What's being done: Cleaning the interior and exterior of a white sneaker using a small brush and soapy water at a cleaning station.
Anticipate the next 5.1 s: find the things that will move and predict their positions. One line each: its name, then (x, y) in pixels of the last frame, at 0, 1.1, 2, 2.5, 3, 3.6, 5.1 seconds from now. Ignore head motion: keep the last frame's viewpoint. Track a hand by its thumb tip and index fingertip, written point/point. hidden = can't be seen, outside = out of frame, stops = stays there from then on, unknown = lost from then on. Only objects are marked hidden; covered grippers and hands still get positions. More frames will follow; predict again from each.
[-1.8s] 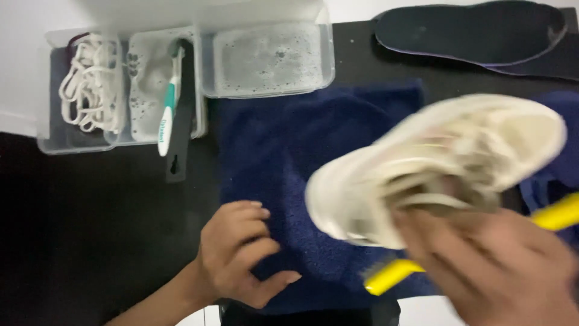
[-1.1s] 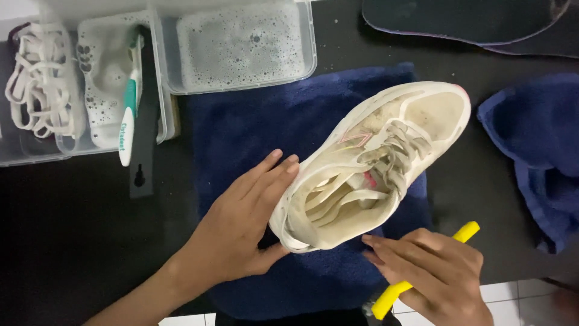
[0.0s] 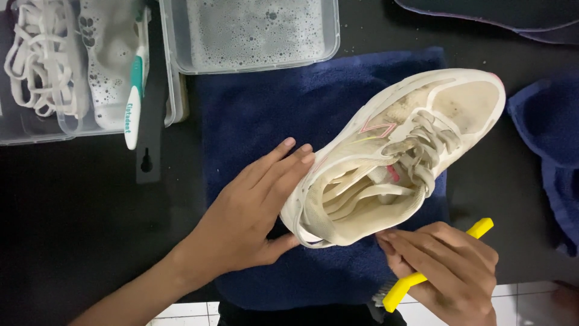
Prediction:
white sneaker: (393, 158) (392, 152) (390, 155) (385, 142) stops
small yellow brush: (438, 264) (433, 256) (458, 272) (480, 241) (492, 257) (496, 240) (522, 216)
left hand: (305, 234)/(311, 162) (322, 273)/(310, 277) (366, 294)/(368, 259) (366, 248)/(355, 209) (372, 259)/(343, 208) (370, 257)/(343, 210) (368, 259)/(372, 223)
right hand: (382, 247)/(389, 237) (395, 248)/(388, 232) (403, 254)/(415, 236) (409, 253)/(417, 227) (404, 241)/(438, 235) (394, 224)/(416, 226) (495, 209)/(492, 210)

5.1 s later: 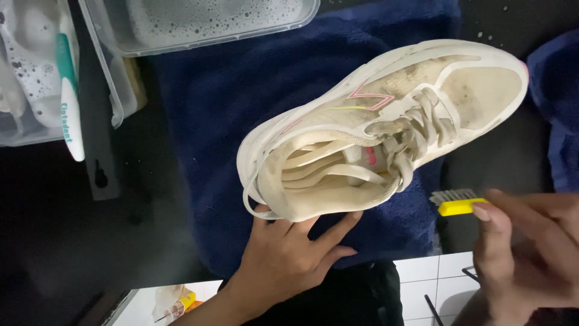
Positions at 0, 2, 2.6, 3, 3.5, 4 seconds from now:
small yellow brush: (516, 206) hidden (472, 221) (476, 219) (429, 231) (444, 255)
left hand: (355, 245)/(359, 213) (347, 254)/(329, 209) (350, 251)/(359, 216) (352, 250)/(352, 228) (351, 251)/(348, 230) (349, 248)/(338, 240)

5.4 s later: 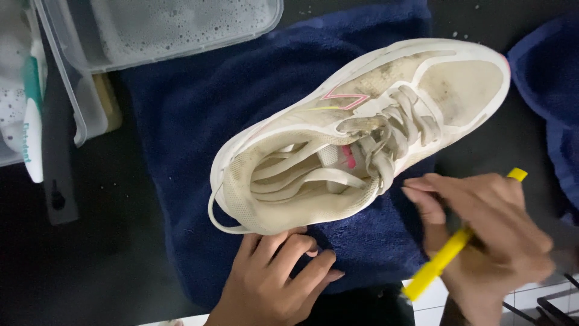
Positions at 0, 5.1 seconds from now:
small yellow brush: (465, 235) outside
right hand: (405, 187)/(416, 185) outside

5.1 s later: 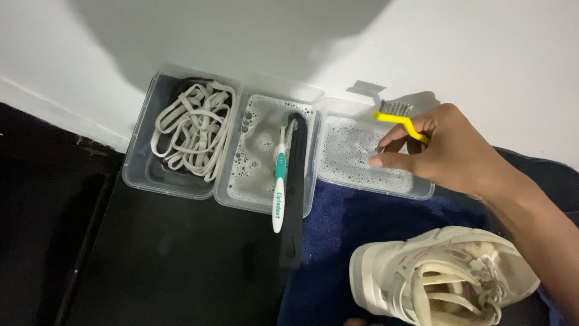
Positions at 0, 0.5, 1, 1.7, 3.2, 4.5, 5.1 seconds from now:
white sneaker: (443, 276) (443, 276) (443, 276) (443, 276) (443, 276) (458, 283) (425, 251)
small yellow brush: (418, 133) (501, 226) outside outside outside (384, 137) (461, 193)
right hand: (376, 162)/(375, 150) (443, 225)/(439, 214) (526, 323)/(515, 288) outside outside (380, 147)/(386, 148) (452, 191)/(453, 188)

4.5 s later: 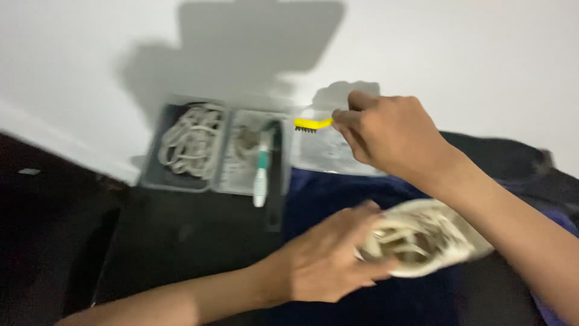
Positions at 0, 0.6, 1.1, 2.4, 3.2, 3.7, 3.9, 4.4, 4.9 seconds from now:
white sneaker: (423, 237) (398, 218) (386, 217) (428, 233) (431, 240) (425, 235) (426, 231) (418, 231) (415, 236)
small yellow brush: (339, 122) (409, 160) (423, 161) (473, 297) (499, 283) (508, 285) (476, 286) (563, 287) outside
left hand: (376, 272)/(390, 259) (372, 231)/(366, 186) (366, 222)/(357, 193) (422, 267)/(430, 224) (424, 266)/(443, 232) (424, 261)/(437, 223) (426, 256)/(435, 219) (430, 257)/(433, 219) (427, 264)/(435, 227)
right hand: (336, 130)/(344, 131) (401, 158)/(403, 158) (424, 156)/(427, 158) (444, 297)/(441, 286) (451, 272)/(459, 274) (453, 270)/(466, 273) (440, 273)/(458, 272) (505, 259)/(524, 272) (533, 263)/(542, 264)

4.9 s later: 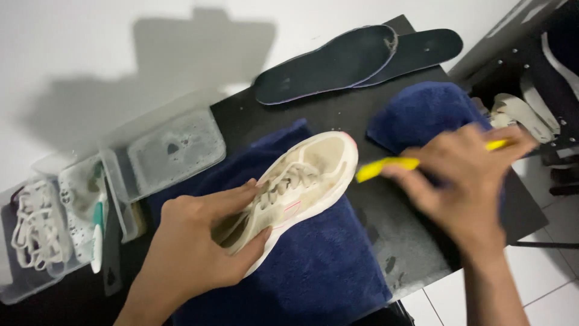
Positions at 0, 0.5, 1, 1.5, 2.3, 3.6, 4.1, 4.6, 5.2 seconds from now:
white sneaker: (288, 197) (284, 202) (281, 205) (286, 206) (296, 207) (298, 212) (302, 211) (282, 204) (279, 203)
small yellow brush: (432, 159) (413, 190) (450, 157) (423, 163) (424, 147) (420, 178) (424, 170) (428, 151) (405, 180)
left hand: (267, 239)/(265, 193) (260, 236)/(262, 187) (258, 237)/(262, 186) (270, 249)/(267, 188) (274, 258)/(279, 200) (270, 260)/(283, 203) (278, 255)/(288, 199) (261, 228)/(269, 181) (254, 222)/(267, 179)
right hand: (382, 169)/(400, 161) (365, 202)/(384, 192) (382, 178)/(405, 169) (388, 178)/(405, 171) (398, 184)/(410, 176) (388, 211)/(397, 197) (389, 209)/(396, 191) (379, 199)/(383, 176) (371, 206)/(386, 191)

